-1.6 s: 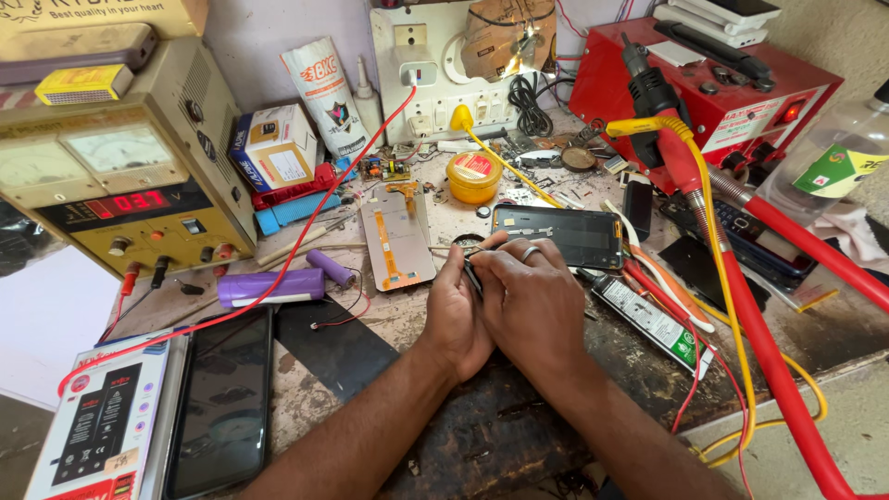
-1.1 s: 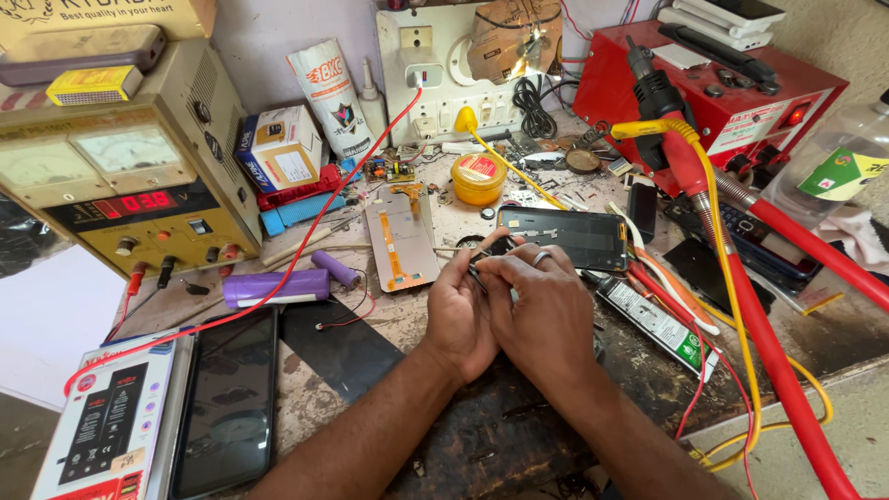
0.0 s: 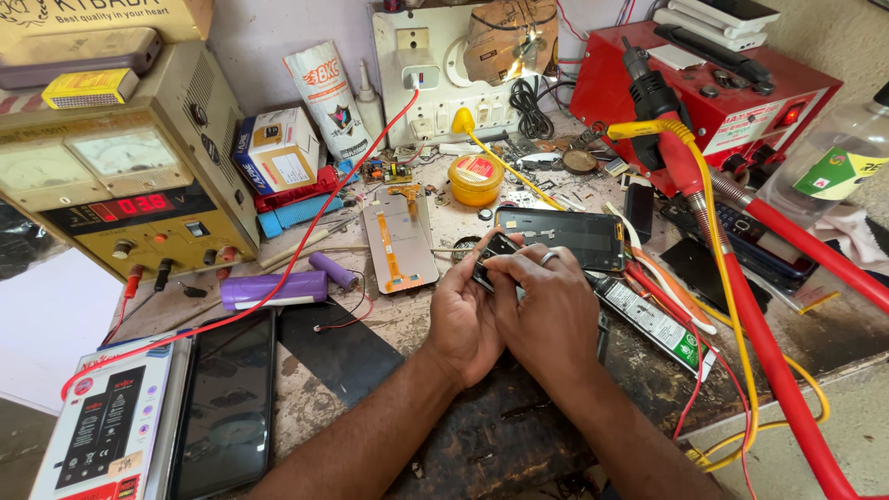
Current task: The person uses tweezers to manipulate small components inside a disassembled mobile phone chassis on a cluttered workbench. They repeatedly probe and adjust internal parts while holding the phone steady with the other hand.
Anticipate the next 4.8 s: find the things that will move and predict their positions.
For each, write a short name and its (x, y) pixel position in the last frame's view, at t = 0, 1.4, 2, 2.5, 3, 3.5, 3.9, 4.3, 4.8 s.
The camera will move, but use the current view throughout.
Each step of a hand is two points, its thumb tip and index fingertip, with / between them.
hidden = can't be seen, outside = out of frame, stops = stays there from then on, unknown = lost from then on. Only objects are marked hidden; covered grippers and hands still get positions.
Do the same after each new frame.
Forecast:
grey and black phone chassis: (539, 294) (543, 316) (536, 319) stops
black metal tweezers: hidden (580, 330) (589, 292) (551, 271) (553, 284) (555, 287) (549, 293) (550, 287) (552, 294)
left hand: (467, 257)/(502, 228) (506, 368)/(476, 267) (489, 349)/(467, 248) (486, 349)/(465, 245) stops
right hand: (494, 274)/(491, 262) (561, 281)/(546, 273) (550, 284)/(534, 265) (510, 289)/(509, 287) (506, 299)/(503, 291) stops

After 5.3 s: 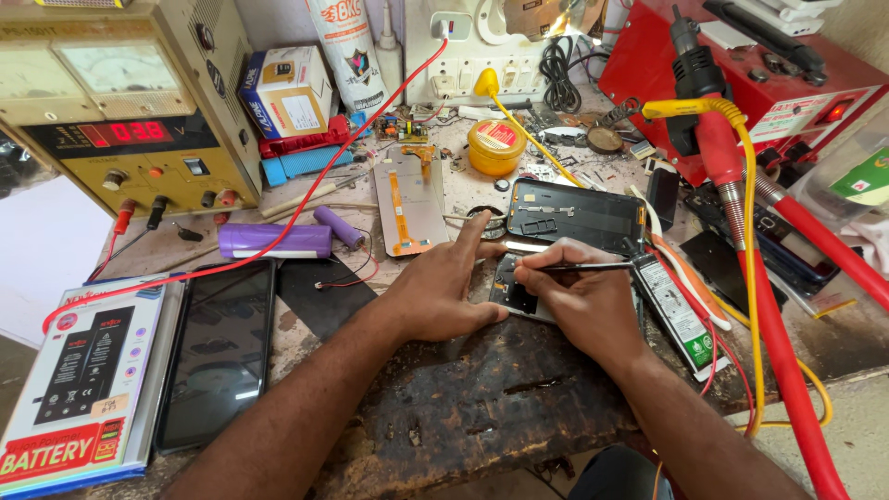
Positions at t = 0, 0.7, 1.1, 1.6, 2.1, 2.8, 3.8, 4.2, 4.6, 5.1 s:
black metal tweezers: (578, 267) (577, 267) (577, 269) (576, 269) (573, 273) (571, 280) (556, 266) (543, 239) (671, 303) (692, 330)
left hand: (501, 319)/(481, 208) (502, 319)/(480, 210) (501, 319)/(481, 207) (498, 319)/(484, 212) (492, 317)/(486, 204) (492, 316)/(483, 208) (491, 313)/(484, 206) (495, 316)/(496, 218) (500, 324)/(509, 215) (521, 298)/(502, 214)
right hand: (524, 273)/(525, 267) (524, 276)/(525, 272) (521, 284)/(522, 277) (521, 282)/(522, 276) (519, 288)/(521, 282) (515, 295)/(520, 291) (508, 296)/(514, 294) (512, 289)/(512, 282) (610, 296)/(599, 289) (642, 296)/(620, 297)

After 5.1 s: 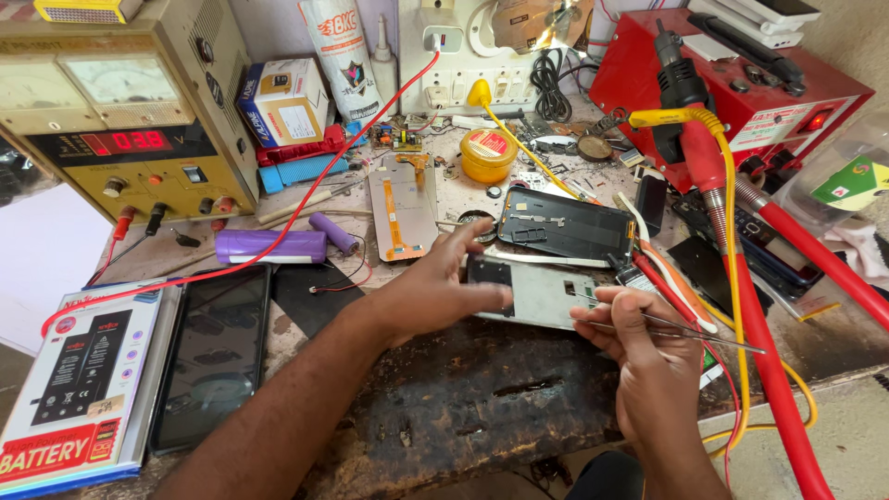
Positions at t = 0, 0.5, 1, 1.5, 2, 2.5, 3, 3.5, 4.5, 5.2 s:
grey and black phone chassis: (535, 294) (495, 221) (471, 238) (480, 244) (484, 251) (482, 251) (494, 256) (493, 257) (502, 262) (519, 274)
black metal tweezers: (674, 331) (681, 316) (601, 285) (592, 286) (587, 320) (570, 329) (573, 314) (567, 305) (592, 241) (637, 202)
left hand: (508, 301)/(491, 220) (504, 260)/(490, 227) (493, 264)/(491, 244) (498, 276)/(491, 251) (497, 278)/(492, 249) (496, 280)/(496, 253) (505, 285)/(502, 249) (504, 286)/(501, 247) (509, 294)/(514, 252) (515, 311)/(521, 257)
right hand: (626, 298)/(605, 299) (637, 284)/(626, 279) (544, 294)/(562, 281) (536, 291)/(546, 285) (529, 299)/(542, 302) (521, 298)/(535, 299) (529, 276)/(543, 281) (527, 267)/(542, 273) (551, 216)/(558, 219) (577, 212)/(598, 203)

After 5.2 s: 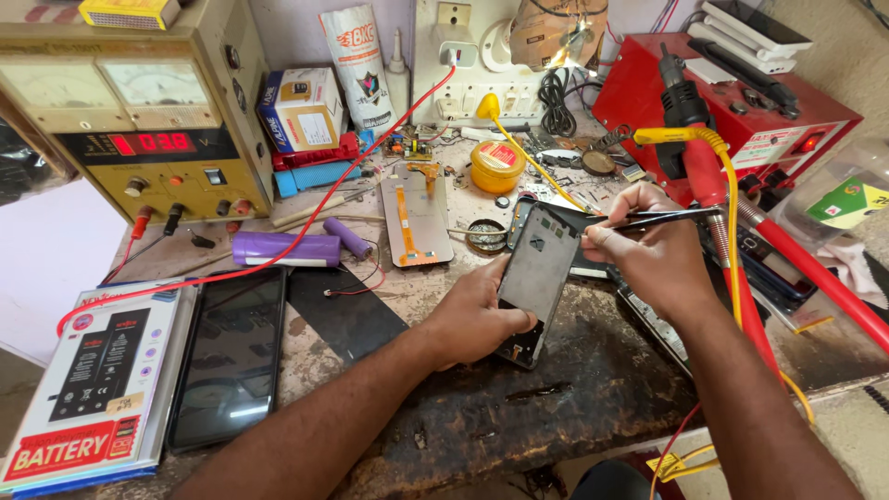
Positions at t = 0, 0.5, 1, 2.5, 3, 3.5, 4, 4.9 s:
grey and black phone chassis: (536, 285) (529, 288) (512, 329) (512, 339) (513, 339) (509, 339) (506, 343) (509, 347)
black metal tweezers: (653, 218) (658, 228) (644, 253) (615, 236) (604, 237) (594, 235) (603, 253) (604, 243)
left hand: (532, 320)/(538, 268) (529, 316)/(537, 271) (527, 304)/(537, 271) (528, 320)/(545, 287) (530, 321)/(545, 289) (527, 323)/(541, 292) (528, 327)/(544, 304) (529, 332)/(542, 311)
right hand: (594, 226)/(615, 218) (594, 234)/(616, 221) (585, 275)/(600, 255) (568, 264)/(584, 244) (554, 259)/(573, 242) (544, 262)/(561, 244) (554, 281)/(565, 261) (560, 274)/(568, 252)

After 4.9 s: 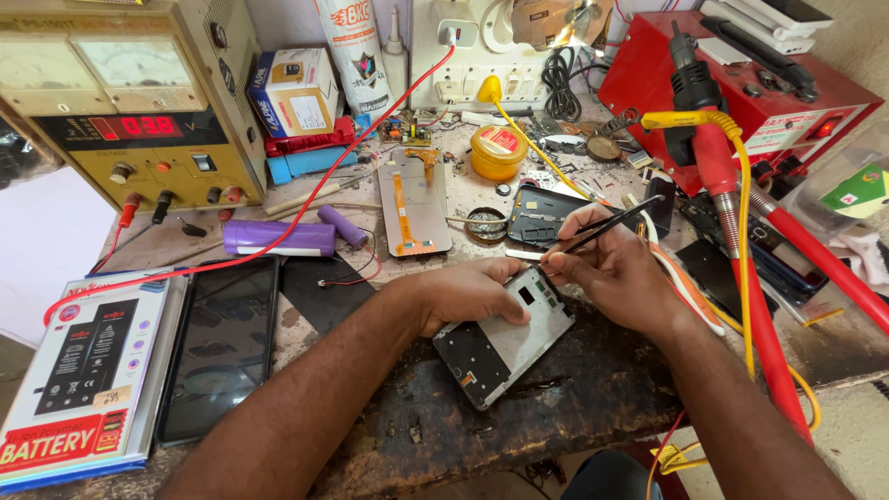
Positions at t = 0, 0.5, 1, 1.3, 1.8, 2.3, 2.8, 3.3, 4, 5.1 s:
grey and black phone chassis: (504, 335) (506, 336) (503, 335) (502, 336) (504, 336) (502, 336) (528, 301) (526, 291) (541, 291) (547, 291)
black metal tweezers: (601, 228) (603, 227) (601, 231) (601, 232) (602, 232) (605, 235) (629, 273) (587, 291) (559, 281) hidden
left hand: (525, 319)/(537, 298) (524, 321)/(539, 296) (524, 320)/(535, 298) (525, 319)/(540, 296) (525, 320)/(538, 298) (526, 321)/(540, 296) (522, 264)/(530, 248) (514, 272)/(508, 211) (517, 264)/(511, 236) (521, 269)/(526, 252)
right hand: (556, 261)/(565, 237) (557, 259)/(567, 237) (556, 260)/(568, 236) (557, 266)/(565, 242) (557, 264)/(566, 244) (558, 260)/(566, 236) (576, 255)/(585, 241) (598, 271)/(571, 223) (534, 263)/(526, 249) (539, 261)/(531, 250)

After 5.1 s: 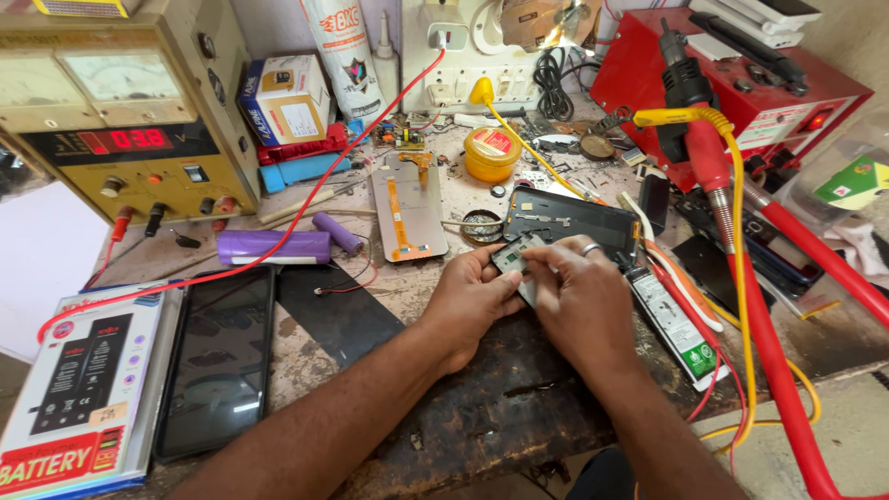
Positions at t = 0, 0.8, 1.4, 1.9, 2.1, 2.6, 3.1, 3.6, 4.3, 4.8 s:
grey and black phone chassis: (546, 294) (551, 292) (552, 292) (553, 286) (552, 285) (550, 282) (550, 283) (531, 310) (497, 353) (498, 353)
black metal tweezers: hidden hidden hidden hidden hidden hidden hidden (635, 215) (649, 228) (594, 241)
left hand: (519, 273)/(524, 256) (525, 275)/(527, 251) (525, 276)/(522, 248) (529, 277)/(527, 247) (528, 276)/(524, 243) (528, 275)/(527, 244) (530, 274)/(529, 241) (497, 249)/(494, 227) (520, 291)/(516, 281) (523, 296)/(518, 284)
right hand: (537, 266)/(529, 255) (537, 262)/(528, 254) (538, 258)/(532, 247) (547, 246)/(545, 242) (541, 260)/(539, 250) (551, 239)/(548, 234) (551, 237)/(547, 231) (610, 224)/(613, 191) (594, 237)/(580, 230) (546, 259)/(555, 245)

